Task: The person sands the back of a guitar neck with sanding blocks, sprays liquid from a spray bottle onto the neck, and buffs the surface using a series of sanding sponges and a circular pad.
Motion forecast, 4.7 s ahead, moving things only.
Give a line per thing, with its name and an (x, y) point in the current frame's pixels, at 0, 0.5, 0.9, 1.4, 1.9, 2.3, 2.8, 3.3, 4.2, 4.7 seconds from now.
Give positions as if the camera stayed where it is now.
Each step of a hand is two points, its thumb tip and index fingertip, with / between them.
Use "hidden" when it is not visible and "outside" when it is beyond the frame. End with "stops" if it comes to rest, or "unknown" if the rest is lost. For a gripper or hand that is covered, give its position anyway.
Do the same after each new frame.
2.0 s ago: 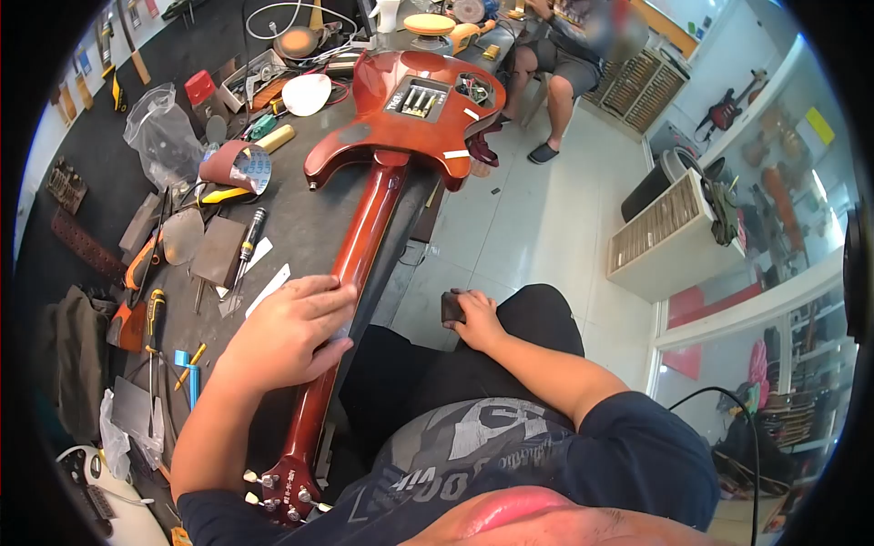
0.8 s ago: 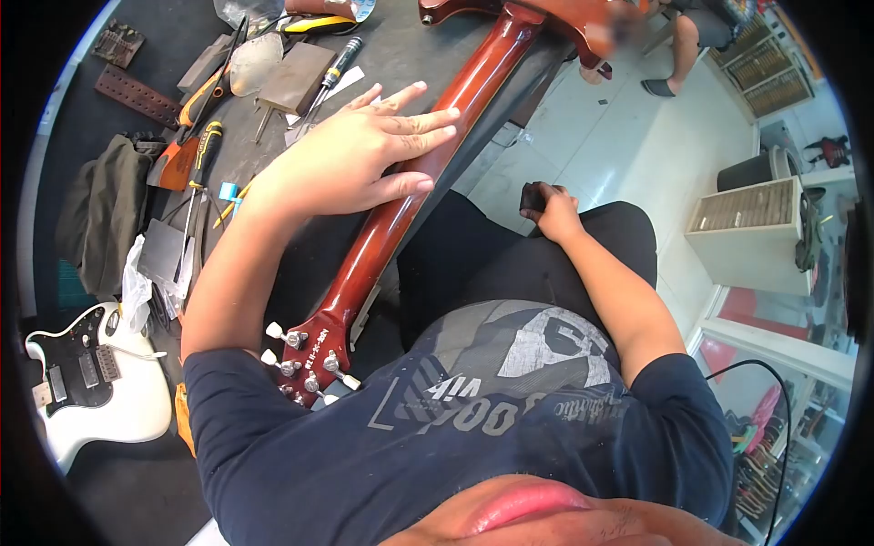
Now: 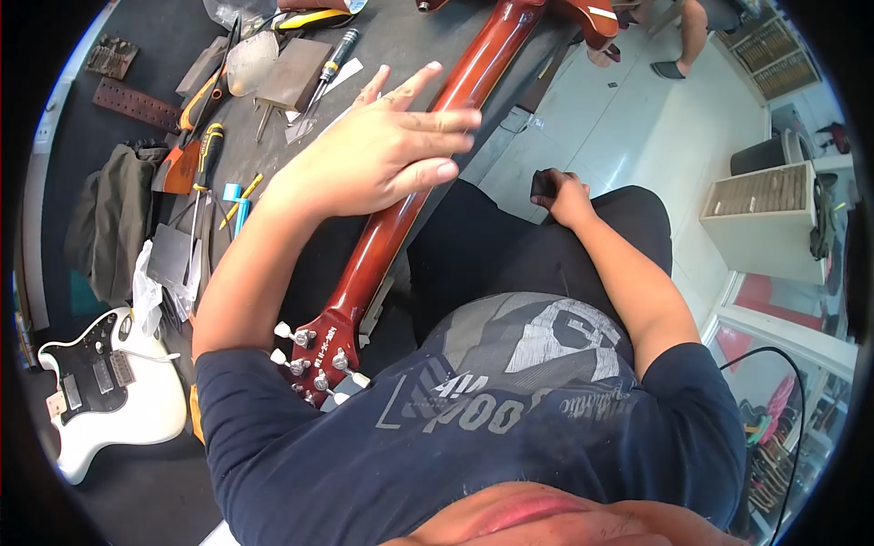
orange and black sanding block: (544, 187) (539, 187) (544, 186) (545, 183) (525, 157) (487, 182) (486, 174) (495, 161) (497, 150) (484, 168)
left hand: (445, 175)/(457, 140) (424, 213)/(431, 188) (400, 194)/(428, 179) (405, 186)/(439, 174) (414, 221)/(414, 141) (428, 231)/(430, 153) (420, 229)/(426, 165) (420, 230)/(428, 165) stops
right hand: (534, 202)/(543, 178) (530, 205)/(538, 180) (534, 202)/(543, 178) (535, 197)/(544, 173) (495, 180)/(537, 126) (456, 232)/(502, 136) (451, 223)/(507, 136) (457, 207)/(515, 128) (461, 197)/(508, 129) (456, 217)/(496, 135)

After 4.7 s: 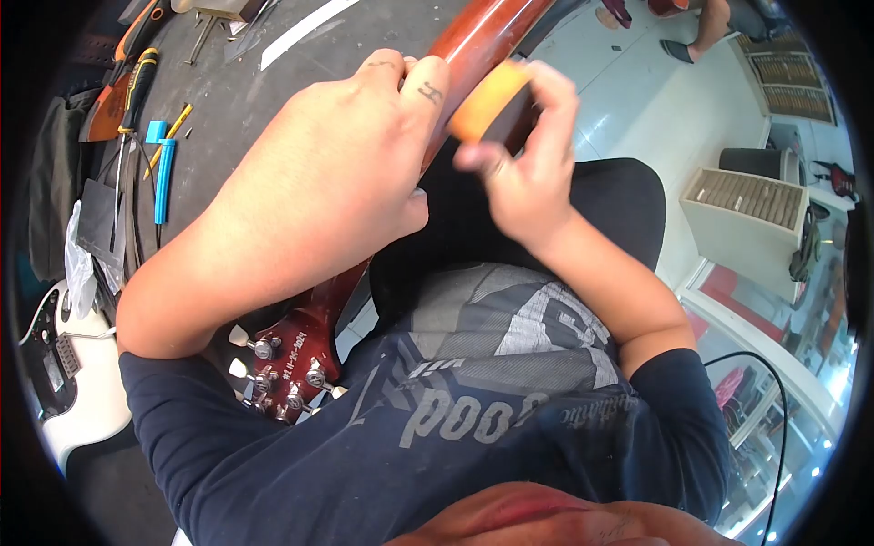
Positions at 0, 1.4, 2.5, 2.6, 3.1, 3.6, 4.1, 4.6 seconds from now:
orange and black sanding block: (494, 109) (479, 123) (500, 82) (471, 121) (480, 110) (492, 91) (496, 85) (487, 91)
right hand: (445, 172)/(516, 68) (457, 156)/(479, 77) (473, 118)/(526, 43) (447, 160)/(493, 77) (454, 149)/(507, 67) (467, 124)/(530, 49) (468, 125)/(525, 47) (470, 132)/(497, 48)

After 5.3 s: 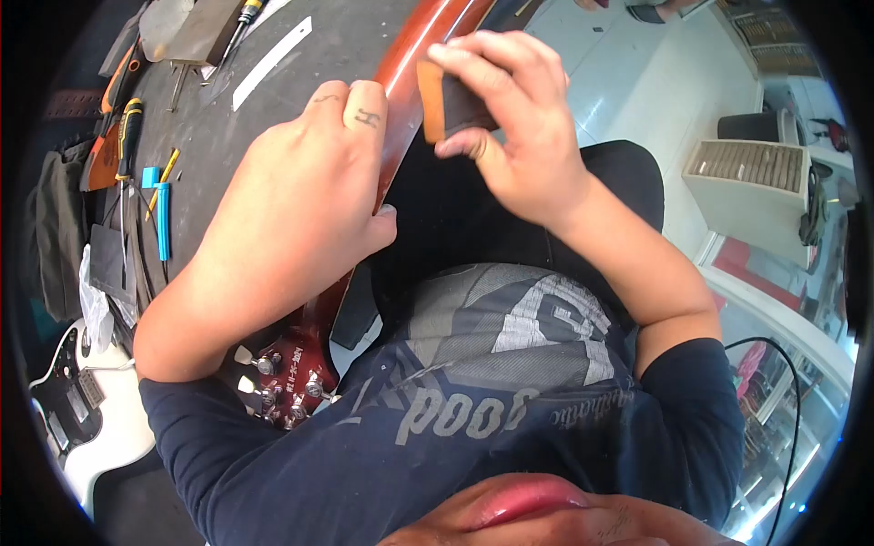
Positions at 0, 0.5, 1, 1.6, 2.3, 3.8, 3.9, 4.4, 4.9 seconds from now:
orange and black sanding block: (451, 101) outside outside stops
grey-brown sanding sponge: (206, 31) (206, 31) (189, 46) (190, 32) (226, 11) stops
white spray bottle: hidden hidden hidden hidden hidden (536, 224) (526, 208) (531, 184) (547, 140)
left hand: (367, 211)/(373, 112) (386, 204)/(353, 106) (395, 154)/(360, 68) (404, 134)/(374, 50) (383, 181)/(346, 90) (379, 178)/(350, 82) stops

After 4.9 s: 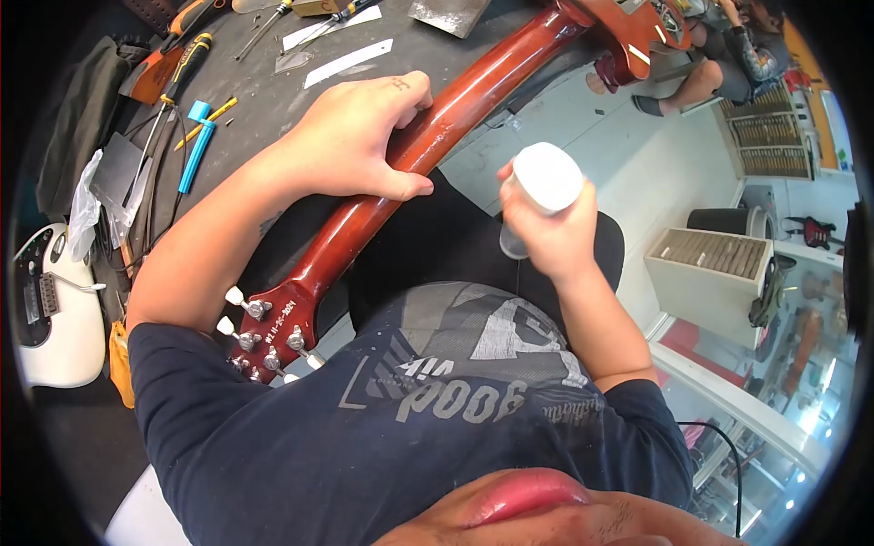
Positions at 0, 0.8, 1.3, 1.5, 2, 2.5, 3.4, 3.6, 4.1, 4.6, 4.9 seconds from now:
grey-brown sanding sponge: (318, 5) (318, 5) (318, 5) (318, 5) (340, 3) (453, 161) (485, 132) (478, 132) (491, 118) (492, 116) (481, 120)
white spray bottle: (541, 188) (540, 213) outside (168, 15) (180, 22) stops
left hand: (416, 184)/(417, 110) (418, 184)/(417, 107) (430, 152)/(420, 109) (428, 166)/(424, 118) (427, 148)/(407, 110) (385, 127)/(419, 111) (386, 132)/(418, 116) (384, 129)/(419, 115) stops
right hand: (500, 194)/(511, 181) (507, 251)/(501, 212) unknown

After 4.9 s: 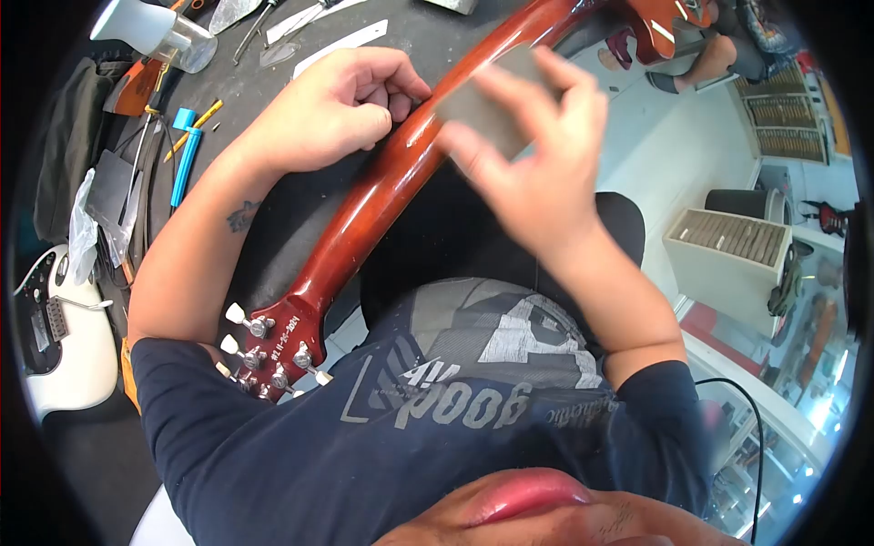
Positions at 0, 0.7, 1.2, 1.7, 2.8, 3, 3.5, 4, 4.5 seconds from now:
grey-brown sanding sponge: (494, 106) (475, 89) (426, 140) (400, 174) (453, 152) (414, 212) (485, 120) (530, 75) (427, 161)
left hand: (377, 128)/(423, 104) (368, 123)/(424, 100) (364, 113)/(422, 90) (367, 110)/(422, 83) (367, 112)/(424, 87) (368, 115)/(427, 92) (373, 120)/(428, 96) (376, 117)/(427, 96) (378, 114)/(429, 98)
right hand: (453, 139)/(483, 73) (445, 127)/(468, 62) (405, 192)/(409, 120) (379, 248)/(369, 171) (425, 182)/(460, 119) (385, 277)/(388, 233) (411, 173)/(478, 104) (453, 118)/(526, 54) (391, 227)/(398, 154)

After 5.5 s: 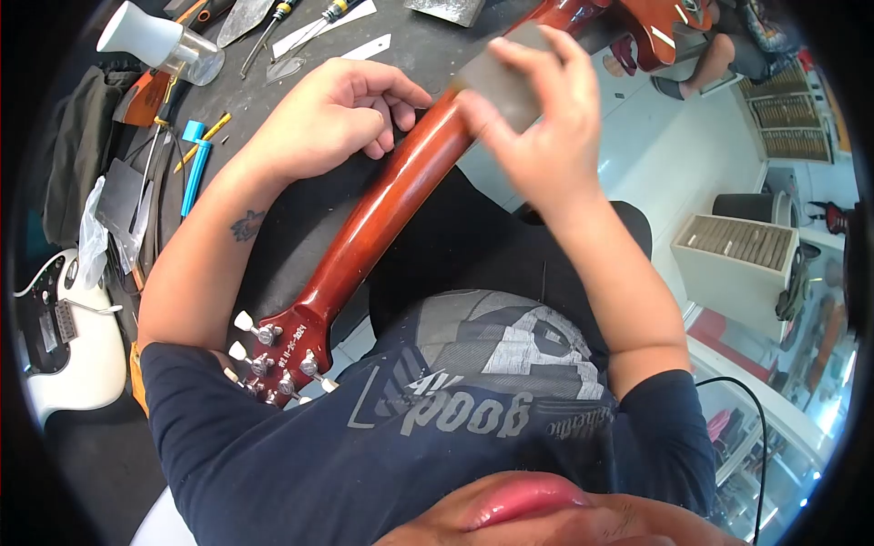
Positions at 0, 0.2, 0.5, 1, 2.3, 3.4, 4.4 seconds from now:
grey-brown sanding sponge: (507, 81) (426, 184) (440, 182) (443, 203) (510, 115) (439, 176) (519, 117)
right hand: (464, 94)/(498, 40) (407, 244)/(400, 183) (425, 230)/(420, 172) (418, 262)/(419, 215) (447, 159)/(499, 103) (399, 231)/(417, 182) (462, 146)/(529, 100)

